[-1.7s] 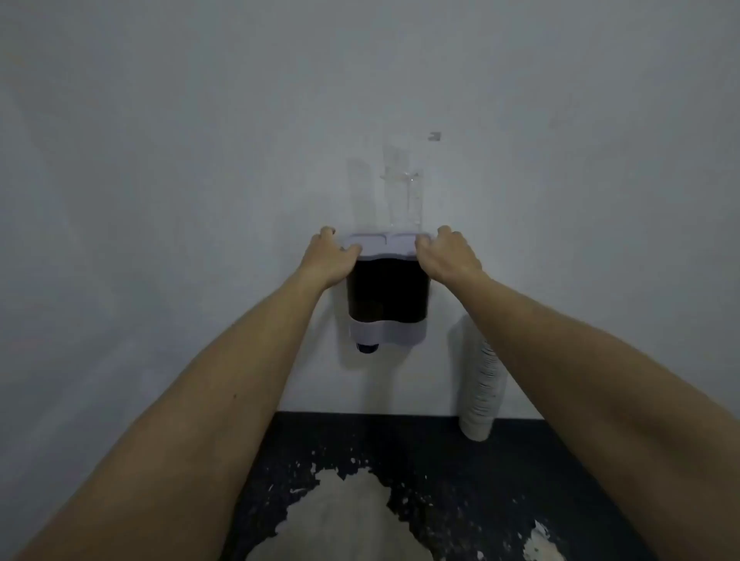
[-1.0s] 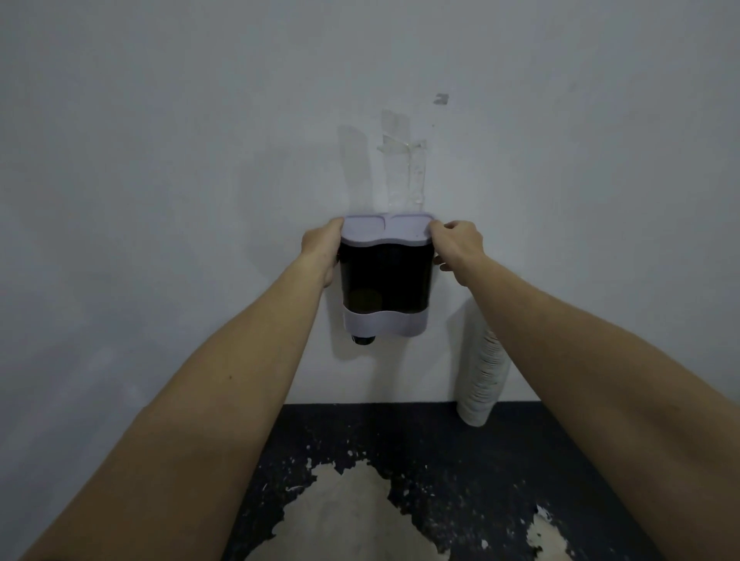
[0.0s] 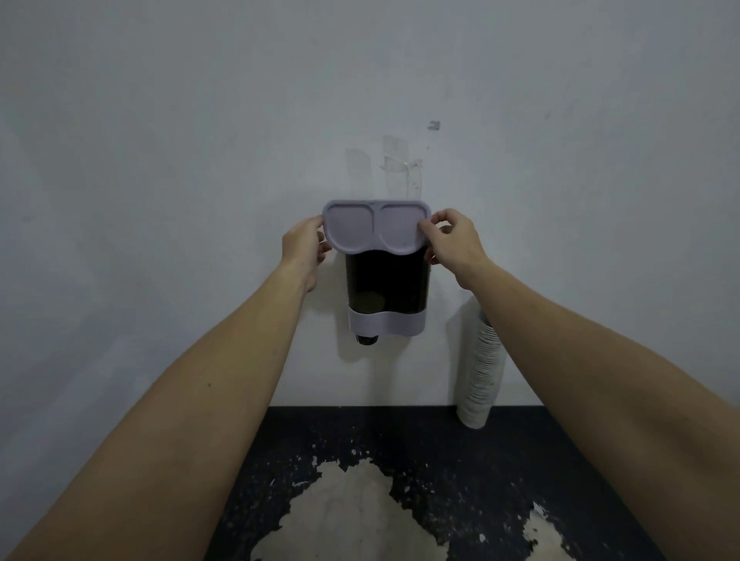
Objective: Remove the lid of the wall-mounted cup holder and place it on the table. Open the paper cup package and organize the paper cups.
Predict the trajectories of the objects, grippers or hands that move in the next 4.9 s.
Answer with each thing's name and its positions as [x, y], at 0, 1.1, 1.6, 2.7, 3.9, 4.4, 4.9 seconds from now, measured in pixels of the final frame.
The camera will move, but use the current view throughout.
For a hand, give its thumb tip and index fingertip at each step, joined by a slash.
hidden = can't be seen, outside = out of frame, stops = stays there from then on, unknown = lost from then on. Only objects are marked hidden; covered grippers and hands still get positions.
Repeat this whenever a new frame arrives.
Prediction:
lavender plastic lid: [376, 226] [383, 375] [394, 411] [395, 417] [403, 415] stops
stack of paper cups: [481, 364] [481, 364] [481, 364] [481, 364] [512, 318] [504, 319] [499, 318]
clear plastic cup sleeve: [481, 364] [481, 364] [481, 364] [481, 364] [512, 318] [504, 319] [499, 318]
left hand: [327, 221]/[332, 223] [341, 380]/[338, 374] [367, 431]/[361, 412] [372, 431]/[369, 424] [455, 385]/[447, 391] [469, 382]/[472, 397] [463, 378]/[477, 391]
right hand: [423, 222]/[430, 230] [418, 382]/[423, 370] [419, 432]/[427, 415] [421, 431]/[426, 416] [484, 343]/[513, 326] [480, 327]/[493, 312] [477, 323]/[487, 307]

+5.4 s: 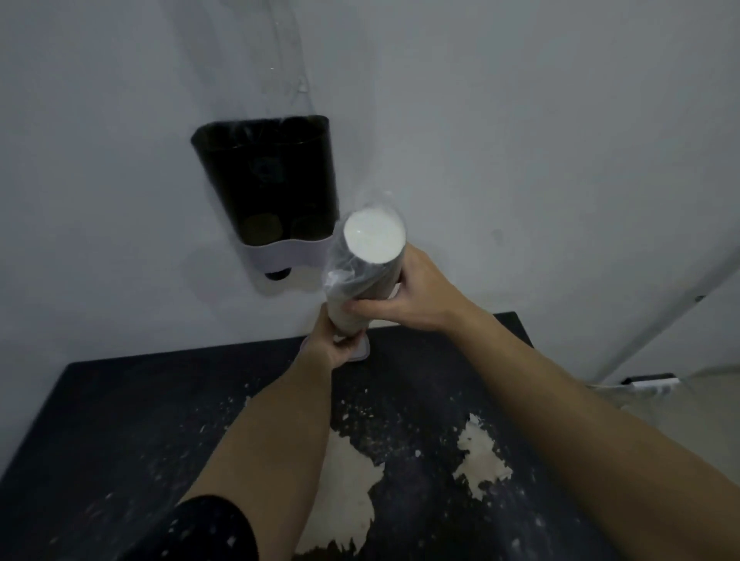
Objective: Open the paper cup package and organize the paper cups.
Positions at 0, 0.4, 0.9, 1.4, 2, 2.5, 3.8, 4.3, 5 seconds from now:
stack of paper cups: [361, 278] [282, 338] [216, 374] [243, 355] [231, 371] [228, 373] [223, 374] [224, 382] [228, 375]
clear plastic cup sleeve: [361, 278] [288, 341] [219, 380] [243, 355] [231, 371] [228, 373] [222, 367] [223, 370] [227, 364]
left hand: [339, 294]/[350, 307] [206, 301]/[213, 312] [153, 282]/[98, 259] [239, 343]/[184, 283] [233, 354]/[216, 285] [179, 282]/[199, 268] [141, 217]/[169, 230] [192, 252]/[199, 262] [182, 261]/[186, 255]
right hand: [348, 302]/[355, 246] [316, 361]/[285, 332] [220, 432]/[247, 376] [265, 387]/[272, 359] [198, 288]/[206, 267] [202, 284]/[208, 283] [237, 257]/[238, 258] [199, 242]/[214, 254] [232, 263]/[223, 266]

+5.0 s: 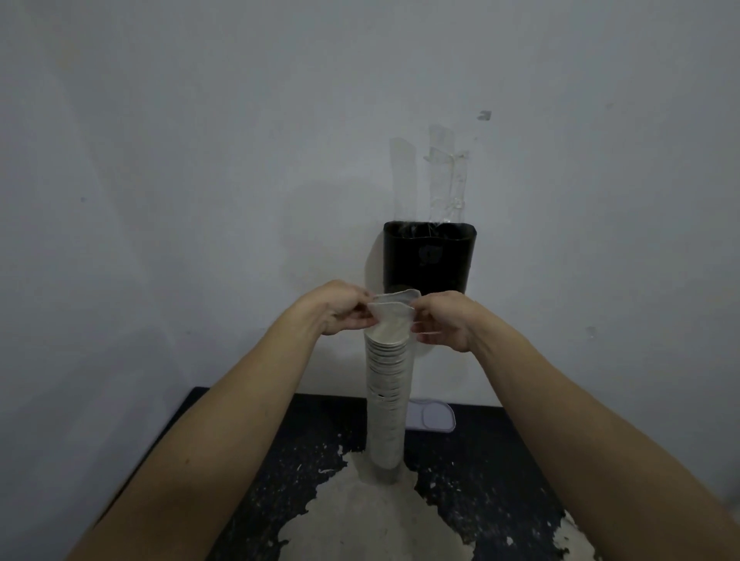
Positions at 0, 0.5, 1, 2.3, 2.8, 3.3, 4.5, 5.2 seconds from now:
clear plastic cup sleeve: [387, 387] [388, 393] [390, 396] [390, 400] [391, 404] [394, 411] [390, 424] [392, 434]
left hand: [375, 305]/[380, 301] [379, 323]/[376, 316] [378, 321]/[378, 325] [375, 345]/[369, 339] [376, 351]/[374, 351] [396, 347]/[387, 320] [408, 376]/[388, 338] [411, 408]/[397, 370]
right hand: [409, 312]/[407, 312] [403, 323]/[402, 320] [402, 329]/[404, 330] [395, 346]/[398, 334] [401, 349]/[411, 349] [390, 356]/[404, 311] [384, 389]/[390, 348] [374, 391]/[394, 350]

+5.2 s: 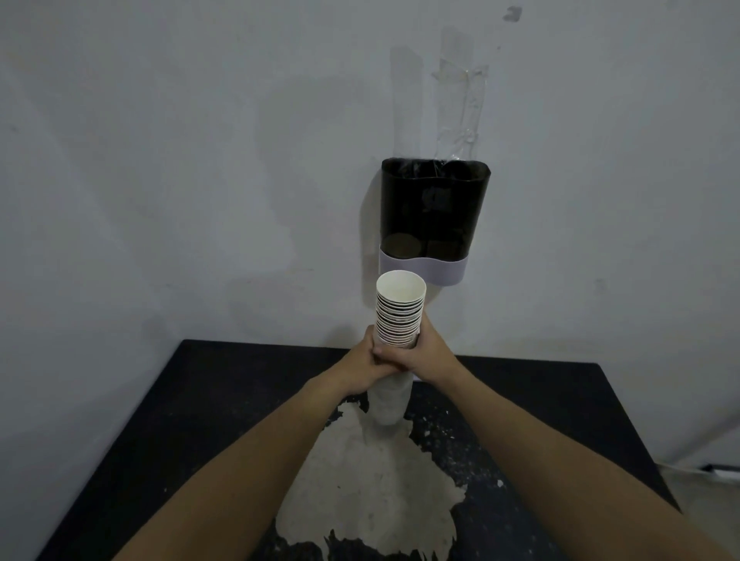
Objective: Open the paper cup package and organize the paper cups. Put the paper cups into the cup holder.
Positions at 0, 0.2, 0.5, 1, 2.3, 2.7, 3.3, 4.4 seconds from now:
stack of paper cups: [394, 353] [402, 347] [414, 328] [412, 293] [431, 260] [437, 253] [453, 245] [436, 200]
clear plastic cup sleeve: [390, 393] [393, 386] [378, 357] [370, 294] [332, 275] [321, 276] [315, 278] [324, 309]
left hand: [410, 368]/[395, 327] [396, 359]/[383, 324] [335, 329]/[317, 317] [302, 283]/[281, 286] [287, 272]/[288, 272] [301, 273]/[299, 275] [297, 275]/[302, 275] [307, 300]/[321, 300]
right hand: [371, 351]/[392, 307] [385, 341]/[402, 309] [433, 300]/[449, 290] [468, 276]/[459, 282] [438, 257]/[470, 245] [428, 253]/[464, 237] [412, 253]/[463, 233] [346, 271]/[402, 222]

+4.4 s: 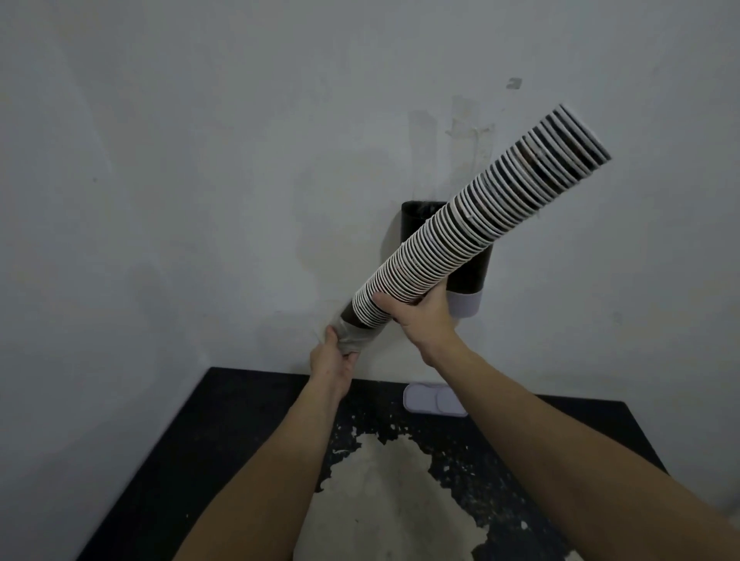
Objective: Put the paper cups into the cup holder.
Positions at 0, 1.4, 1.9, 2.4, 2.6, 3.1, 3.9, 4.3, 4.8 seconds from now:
stack of paper cups: [451, 237] [419, 298] [407, 371] [404, 389] [404, 392] [406, 381] stops
clear plastic cup sleeve: [347, 337] [328, 351] [354, 368] [366, 369] [363, 378] stops
left hand: [332, 328]/[344, 328] [347, 365]/[328, 360] [349, 404]/[340, 377] [363, 405]/[355, 382] [369, 416]/[376, 397] [386, 415]/[385, 386] [408, 403]/[398, 369] stops
right hand: [370, 300]/[420, 257] [384, 368]/[397, 339] [397, 418]/[403, 399] [396, 438]/[401, 404] [393, 444]/[400, 408] [396, 415]/[409, 376] [400, 397]/[414, 356] stops

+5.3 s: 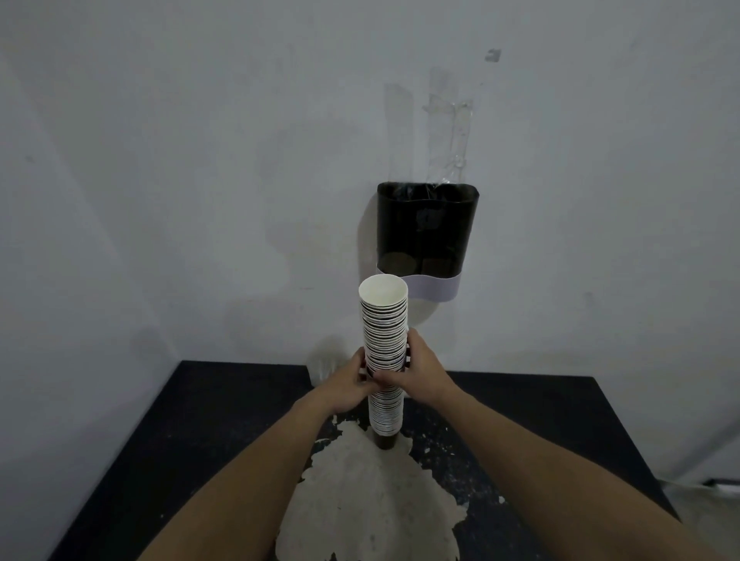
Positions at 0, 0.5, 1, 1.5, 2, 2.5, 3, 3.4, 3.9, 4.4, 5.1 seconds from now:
stack of paper cups: [385, 361] [385, 407] [386, 400] stops
short stack of paper cups: hidden [391, 313] [390, 246] [419, 114] [413, 111] [401, 161] [399, 172] [396, 184] [398, 229] [399, 232] [397, 247]
left hand: [388, 385]/[379, 347] [393, 385]/[379, 350] [376, 343]/[371, 325] [396, 280]/[364, 255] [405, 286]/[372, 250] [404, 285]/[377, 255] [404, 286]/[382, 255] [403, 284]/[384, 254] [410, 283]/[384, 255] [406, 285]/[381, 258] [406, 286]/[383, 261]
right hand: [373, 376]/[390, 333] [374, 355]/[391, 317] [374, 284]/[396, 246] [397, 152]/[425, 124] [395, 153]/[423, 123] [386, 186]/[417, 171] [387, 181]/[425, 182] [393, 148]/[405, 181] [403, 153]/[412, 179] [414, 189]/[417, 177] [415, 190]/[417, 182]

